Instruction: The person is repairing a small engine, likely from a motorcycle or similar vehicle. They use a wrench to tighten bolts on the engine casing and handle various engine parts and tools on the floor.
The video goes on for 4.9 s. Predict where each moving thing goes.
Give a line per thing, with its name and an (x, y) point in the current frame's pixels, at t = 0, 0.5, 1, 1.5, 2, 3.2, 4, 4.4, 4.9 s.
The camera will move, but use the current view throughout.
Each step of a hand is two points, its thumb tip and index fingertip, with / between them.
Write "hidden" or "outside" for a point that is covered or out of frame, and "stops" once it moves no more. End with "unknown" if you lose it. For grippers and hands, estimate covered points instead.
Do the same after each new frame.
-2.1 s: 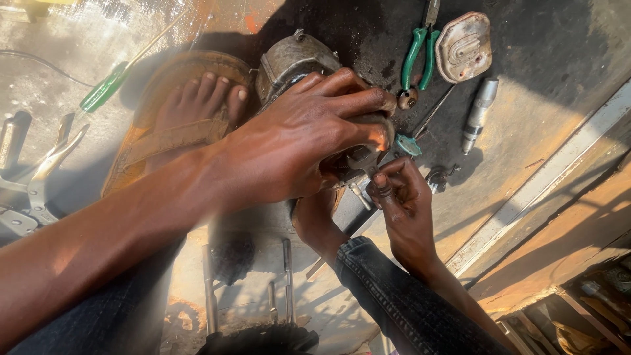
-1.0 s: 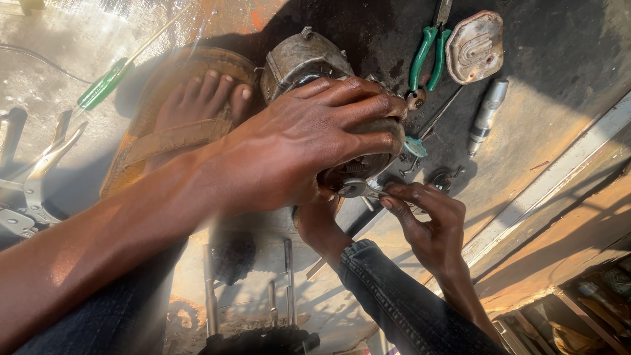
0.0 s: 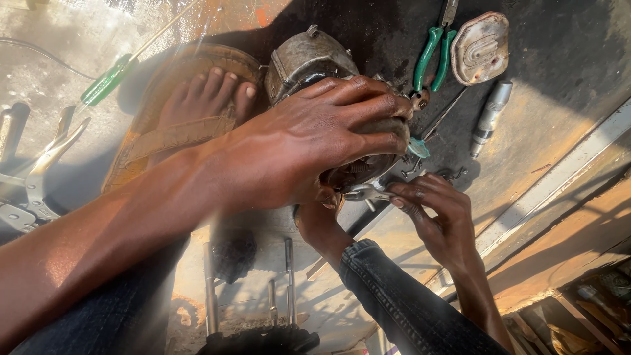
steel open-end wrench: (385, 195) (383, 192) (384, 202) (385, 190) (344, 207) (352, 203) (385, 192) (356, 203) (384, 198)
left hand: (313, 215)/(405, 144) (313, 185)/(405, 144) (308, 211)/(405, 143) (312, 210)/(407, 147) (317, 194)/(402, 143) (318, 180)/(402, 147) (313, 206)/(404, 151) (315, 180)/(392, 150) (315, 193)/(398, 149)
right hand: (400, 200)/(392, 191) (391, 200)/(386, 192) (380, 215)/(374, 207) (399, 198)/(395, 187) (357, 217)/(347, 212) (361, 214)/(362, 197) (401, 200)/(395, 192) (366, 213)/(365, 196) (402, 201)/(391, 191)

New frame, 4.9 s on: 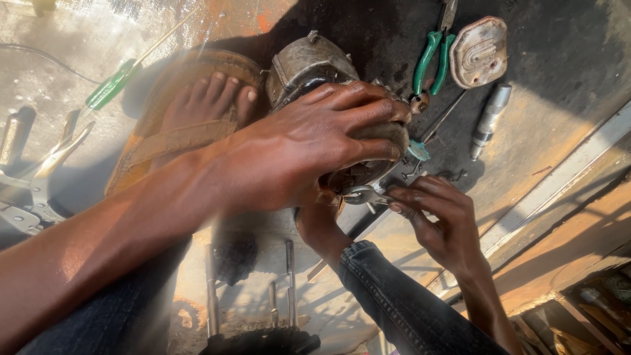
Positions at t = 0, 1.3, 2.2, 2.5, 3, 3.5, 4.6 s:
steel open-end wrench: (385, 199) (388, 188) (366, 221) (388, 207) (387, 193) (343, 210) (360, 201)
left hand: (316, 194)/(398, 151) (313, 196)/(401, 154) (308, 199)/(400, 150) (311, 210)/(401, 152) (313, 194)/(403, 153) (317, 188)/(396, 147) (322, 184)/(399, 147)
right hand: (402, 202)/(391, 192) (403, 195)/(397, 185) (382, 222)/(378, 214) (399, 217)/(394, 202) (411, 199)/(399, 188) (349, 219)/(344, 207) (357, 216)/(355, 205)

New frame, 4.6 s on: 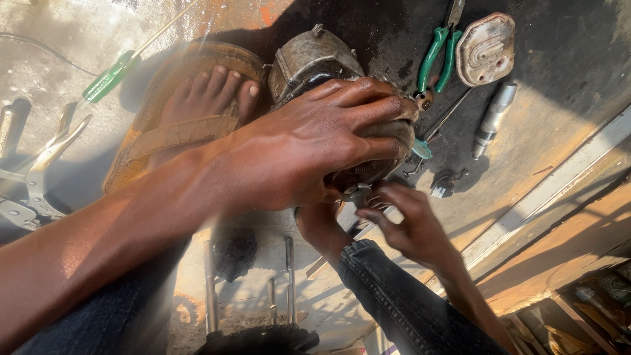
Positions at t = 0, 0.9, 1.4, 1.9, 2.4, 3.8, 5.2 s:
steel open-end wrench: (363, 200) (387, 188) (359, 217) (386, 192) (371, 197) (388, 177) (390, 192)
left hand: (326, 183)/(406, 147) (317, 194)/(405, 150) (319, 202)/(404, 146) (321, 194)/(406, 150) (325, 188)/(400, 148) (314, 185)/(400, 150) (316, 224)/(405, 158)
right hand: (360, 215)/(358, 204) (416, 200)/(400, 185) (360, 227)/(358, 217) (405, 203)/(395, 187) (374, 204)/(369, 197) (404, 176)/(403, 167) (411, 199)/(407, 189)

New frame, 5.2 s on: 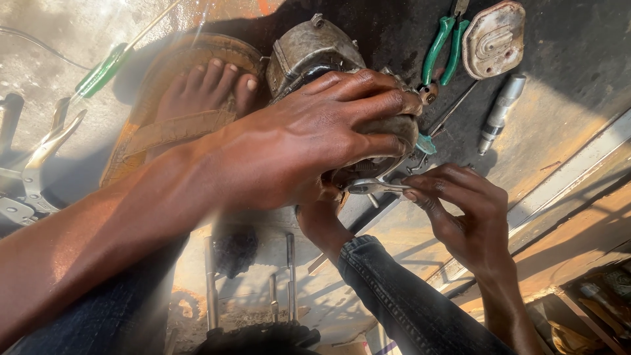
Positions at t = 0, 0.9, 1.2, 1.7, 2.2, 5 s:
steel open-end wrench: (392, 187) (386, 185) (379, 188) (373, 208) (392, 188) (361, 194)
left hand: (315, 221)/(407, 152) (315, 183)/(403, 147) (318, 176)/(394, 146) (314, 180)/(399, 144) (313, 188)/(398, 149) (307, 176)/(358, 146)
right hand: (414, 195)/(410, 184) (398, 190)/(400, 181) (389, 193)/(390, 189) (382, 212)/(376, 203) (414, 195)/(412, 184) (385, 209)/(387, 189)

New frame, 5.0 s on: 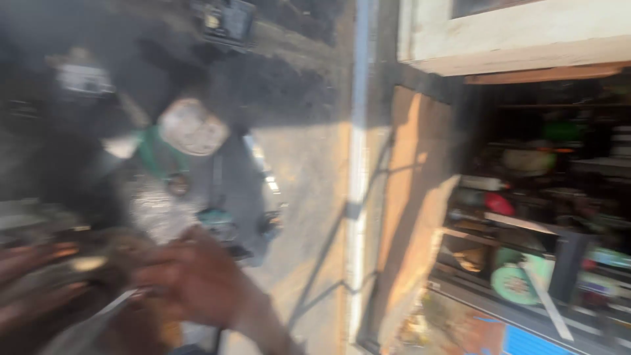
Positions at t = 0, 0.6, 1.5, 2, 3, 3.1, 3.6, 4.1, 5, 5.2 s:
steel open-end wrench: (110, 308) outside (111, 344) outside (112, 339) outside (110, 333) (105, 338) (108, 343) (104, 353)
left hand: (60, 325)/(100, 259) outside outside outside outside outside outside outside outside outside
right hand: (154, 301)/(141, 283) outside/(69, 334) outside outside outside outside outside/(124, 346) outside outside outside

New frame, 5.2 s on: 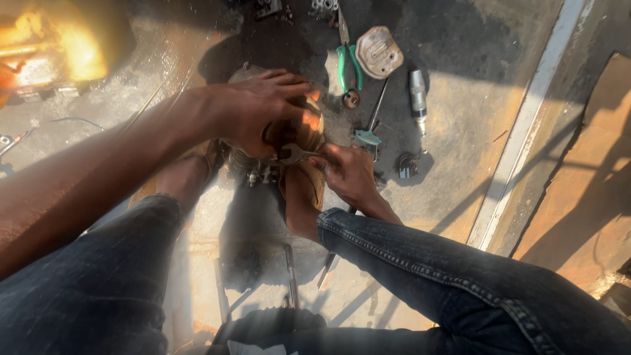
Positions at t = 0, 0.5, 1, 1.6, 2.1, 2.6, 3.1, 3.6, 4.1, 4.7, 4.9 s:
steel open-end wrench: (309, 155) (308, 157) (315, 164) (315, 164) (315, 164) (315, 164) (315, 164) (315, 164) (303, 190) (299, 183) (297, 182)
teal T-handle driver: (374, 121) (374, 121) (374, 121) (374, 141) outside (119, 250) (192, 198) (186, 188) (194, 201) (150, 196) (156, 183)
left hand: (265, 161)/(312, 122) (265, 156)/(311, 120) (265, 144)/(309, 119) (218, 160)/(233, 126) outside (131, 258)/(92, 232) (183, 213)/(187, 195) (167, 197)/(173, 180) (161, 194)/(148, 191) (133, 191)/(109, 180) (141, 181)/(124, 173)
right hand: (318, 162)/(314, 154) (306, 162)/(309, 159) (326, 135)/(319, 138) (356, 158)/(359, 134) outside/(543, 345) (250, 195)/(231, 159) (328, 155)/(330, 130) (301, 180)/(304, 163) (284, 213)/(260, 182) (282, 210)/(265, 196) (282, 206)/(256, 194)

